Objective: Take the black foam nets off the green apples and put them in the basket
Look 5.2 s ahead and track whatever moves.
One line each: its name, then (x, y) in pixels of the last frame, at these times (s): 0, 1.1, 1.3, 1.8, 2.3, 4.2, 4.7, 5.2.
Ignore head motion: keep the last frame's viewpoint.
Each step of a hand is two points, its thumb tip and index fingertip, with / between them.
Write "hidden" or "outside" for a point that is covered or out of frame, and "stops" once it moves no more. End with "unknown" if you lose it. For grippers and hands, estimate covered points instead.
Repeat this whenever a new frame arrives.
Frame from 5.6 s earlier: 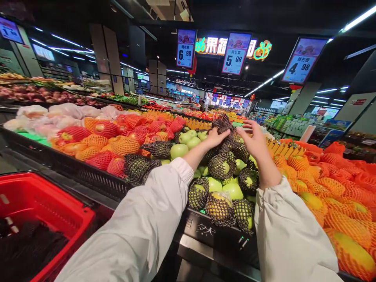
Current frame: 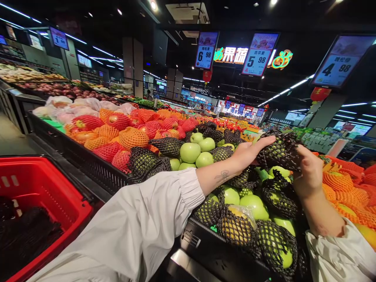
green apple with black foam net: (280, 150) (273, 158) (282, 154) (289, 152) (287, 158) (343, 168) (338, 179) (333, 191)
black foam net: hidden hidden hidden hidden hidden (210, 132) (232, 124) (259, 149)
left hand: (277, 137)/(274, 149) (289, 165)/(272, 156) (281, 154)/(269, 146) (275, 152)/(279, 133) (281, 177)/(293, 140) (225, 139)/(216, 137) (238, 127)/(238, 118) (261, 153)/(273, 146)
right hand: (296, 156)/(278, 146) (262, 167)/(272, 143) (265, 160)/(287, 142) (282, 153)/(292, 143) unknown

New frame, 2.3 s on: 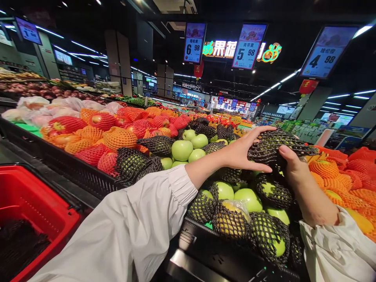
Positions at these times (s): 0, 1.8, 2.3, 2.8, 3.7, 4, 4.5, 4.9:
green apple with black foam net: (276, 149) (330, 156) (326, 167) (320, 179) stops
black foam net: hidden (203, 128) (224, 119) (251, 142) (287, 154) (288, 163) (279, 178) (292, 157)
green apple: hidden (275, 183) (275, 183) (275, 183) (275, 183) (275, 183) (273, 168) (272, 154)
left hand: (272, 169)/(282, 132) (217, 135)/(209, 133) (229, 122)/(229, 112) (253, 146)/(265, 138) (256, 148)/(257, 146) (257, 145)/(256, 147) (258, 147)/(253, 151) (261, 147)/(256, 146)

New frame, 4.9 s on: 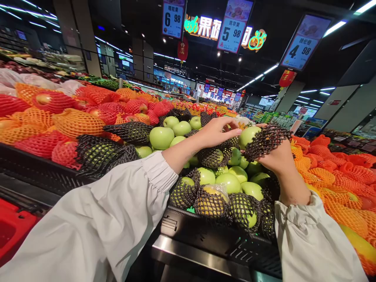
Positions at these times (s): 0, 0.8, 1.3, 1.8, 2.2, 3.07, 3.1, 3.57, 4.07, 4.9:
black foam net: (267, 142) (258, 145) (252, 144) (257, 145) (251, 140) (252, 138) (252, 137) (250, 140) (245, 136) (250, 139)
green apple: (250, 139) (242, 145) (242, 145) (246, 145) (241, 138) (241, 137) (241, 137) (246, 140) (251, 137) (253, 139)
left hand: (241, 132)/(237, 132) (249, 141)/(244, 136) (240, 128)/(234, 131) (252, 141)/(243, 133) (248, 133)/(241, 131) (252, 138)/(246, 127) (253, 138)/(246, 127) (253, 139)/(246, 138) (234, 126)/(229, 129) (240, 127)/(246, 126)
right hand: (243, 151)/(246, 133) (236, 156)/(236, 136) (242, 153)/(247, 143) (235, 158)/(251, 128) (241, 148)/(250, 129) (236, 154)/(264, 115) (235, 154)/(264, 114) (234, 157)/(255, 117) unknown

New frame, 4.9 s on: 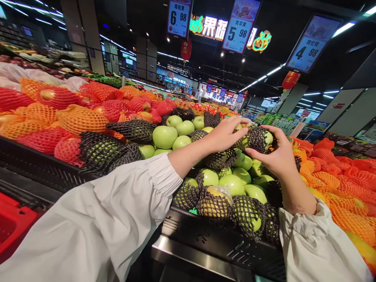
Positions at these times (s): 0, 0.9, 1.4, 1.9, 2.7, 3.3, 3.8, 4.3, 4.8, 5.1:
black foam net: (257, 141) (255, 160) (259, 165) stops
green apple: (260, 141) (254, 160) (259, 164) stops
black foam net: (212, 119) (212, 119) (212, 119) (215, 118) (240, 131) (256, 105) (256, 128) (255, 130) (263, 131) (255, 133)
green apple: hidden (237, 157) (237, 157) (237, 157) (242, 150) (247, 143) (287, 131) (269, 136) (260, 140) (260, 140)
left hand: (246, 128)/(252, 128) (208, 113)/(211, 115) (221, 118)/(213, 127) (219, 112)/(211, 120) (229, 125)/(235, 127) (246, 111)/(243, 95) (245, 150)/(250, 112) (244, 131)/(250, 123) (261, 146)/(261, 129) (240, 132)/(252, 124)
right hand: (246, 150)/(260, 128) (248, 166)/(251, 139) (307, 138)/(351, 116) (284, 135)/(300, 119) (230, 163)/(238, 151) (237, 153)/(255, 129) (275, 132)/(288, 124) (271, 136)/(260, 128) (244, 152)/(257, 129) (243, 152)/(257, 128)

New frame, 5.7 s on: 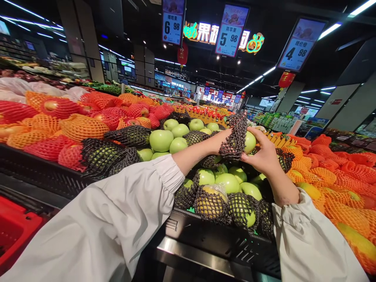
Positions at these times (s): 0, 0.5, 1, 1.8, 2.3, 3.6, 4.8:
black foam net: (234, 137) (240, 138) (244, 136) (243, 138) (247, 138) (247, 135) (238, 148)
green apple: (247, 142) (242, 140) (240, 138) (244, 138) (250, 137) (244, 135) (239, 148)
left hand: (249, 159)/(253, 135) (243, 155)/(247, 131) (239, 150)/(246, 122) (232, 132)/(242, 124) (232, 131)/(236, 127) (240, 151)/(250, 111) (229, 132)/(230, 126)
right hand: (240, 153)/(243, 130) (251, 135)/(246, 134) (249, 137)/(257, 136) (245, 139)/(256, 128) (250, 135)/(254, 129) (249, 149)/(257, 117) (235, 157)/(235, 139)

